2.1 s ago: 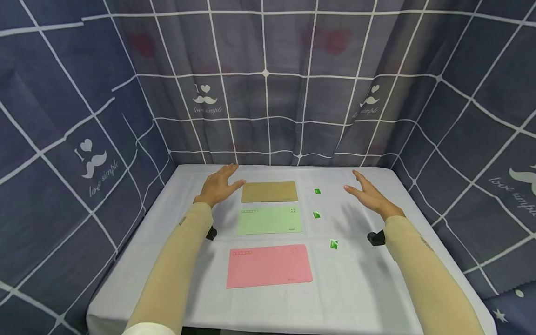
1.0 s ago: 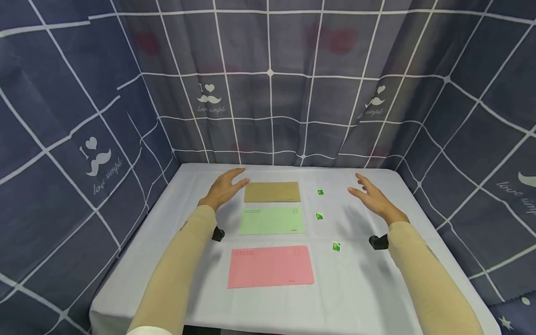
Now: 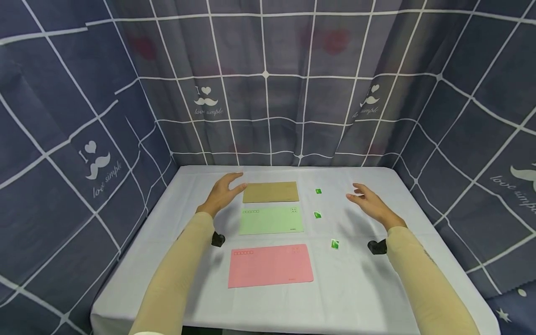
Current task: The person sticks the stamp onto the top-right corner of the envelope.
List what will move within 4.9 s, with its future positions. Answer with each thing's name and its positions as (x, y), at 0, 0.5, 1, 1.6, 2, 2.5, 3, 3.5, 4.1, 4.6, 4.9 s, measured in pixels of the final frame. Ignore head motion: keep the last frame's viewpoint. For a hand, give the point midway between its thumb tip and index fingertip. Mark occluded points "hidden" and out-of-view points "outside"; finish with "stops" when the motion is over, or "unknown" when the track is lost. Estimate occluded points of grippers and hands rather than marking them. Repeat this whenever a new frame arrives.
left hand: (242, 179) (242, 184) (243, 189) (243, 194) (243, 196) (245, 199) (248, 200) (250, 202) (253, 208) (254, 213) (253, 216)
right hand: (350, 190) (347, 191) (348, 195) (345, 200) (342, 204) (341, 208) (339, 210) (339, 211) (338, 213) stops

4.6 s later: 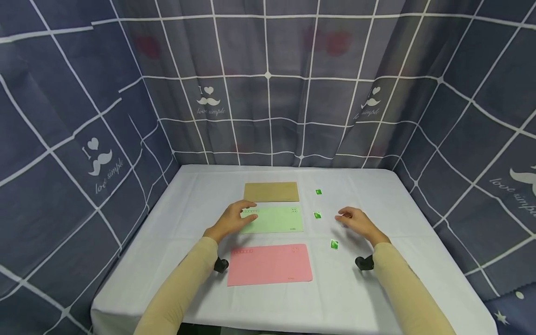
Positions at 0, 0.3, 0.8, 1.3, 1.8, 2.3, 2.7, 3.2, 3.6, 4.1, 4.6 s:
left hand: (254, 212) (254, 215) (253, 218) (252, 224) (255, 232) (259, 238) (259, 242) (260, 245) (259, 250) (258, 255) (257, 256)
right hand: (337, 216) (337, 217) (337, 219) (335, 219) (335, 222) (336, 224) (333, 226) (334, 231) (337, 235) (339, 242) (339, 243)

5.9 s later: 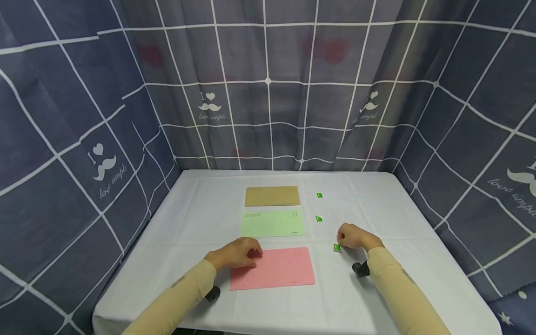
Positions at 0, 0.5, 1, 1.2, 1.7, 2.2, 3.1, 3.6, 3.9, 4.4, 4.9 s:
green postage stamp with white border: (337, 248) (337, 248) (337, 247) (337, 248) (337, 249) (334, 248) (330, 246) (328, 247) (326, 246) (323, 246) (321, 245)
right hand: (340, 247) (340, 247) (340, 248) (340, 248) (340, 248) (337, 248) (334, 247) (331, 247) (329, 246) (327, 245) (323, 245)

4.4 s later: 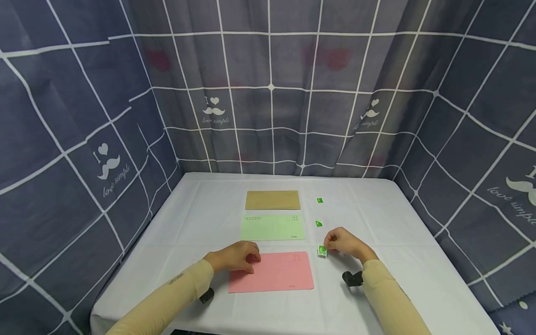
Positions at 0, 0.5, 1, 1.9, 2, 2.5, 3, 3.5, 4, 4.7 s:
green postage stamp with white border: (322, 250) (320, 249) (316, 249) (311, 250) (311, 250) (309, 252) (306, 250) (306, 252) (304, 251) (300, 252)
right hand: (327, 250) (323, 249) (319, 248) (314, 249) (313, 250) (311, 251) (309, 250) (309, 251) (308, 251) (303, 253)

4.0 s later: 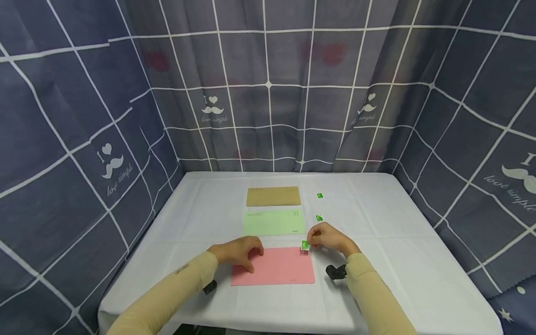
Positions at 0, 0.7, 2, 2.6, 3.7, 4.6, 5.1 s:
green postage stamp with white border: (305, 245) (301, 246) (298, 248) (297, 248) stops
right hand: (308, 245) (304, 247) (300, 247) (298, 248) (296, 249) stops

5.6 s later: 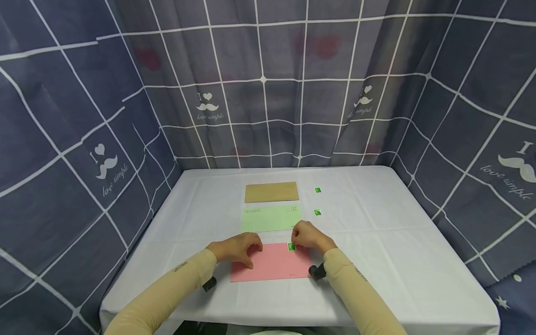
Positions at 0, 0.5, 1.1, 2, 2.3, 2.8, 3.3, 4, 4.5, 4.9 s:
right hand: (293, 246) (293, 245) (293, 246) (293, 246) (294, 246) (293, 246) (293, 245) (295, 242) (289, 259) (290, 263)

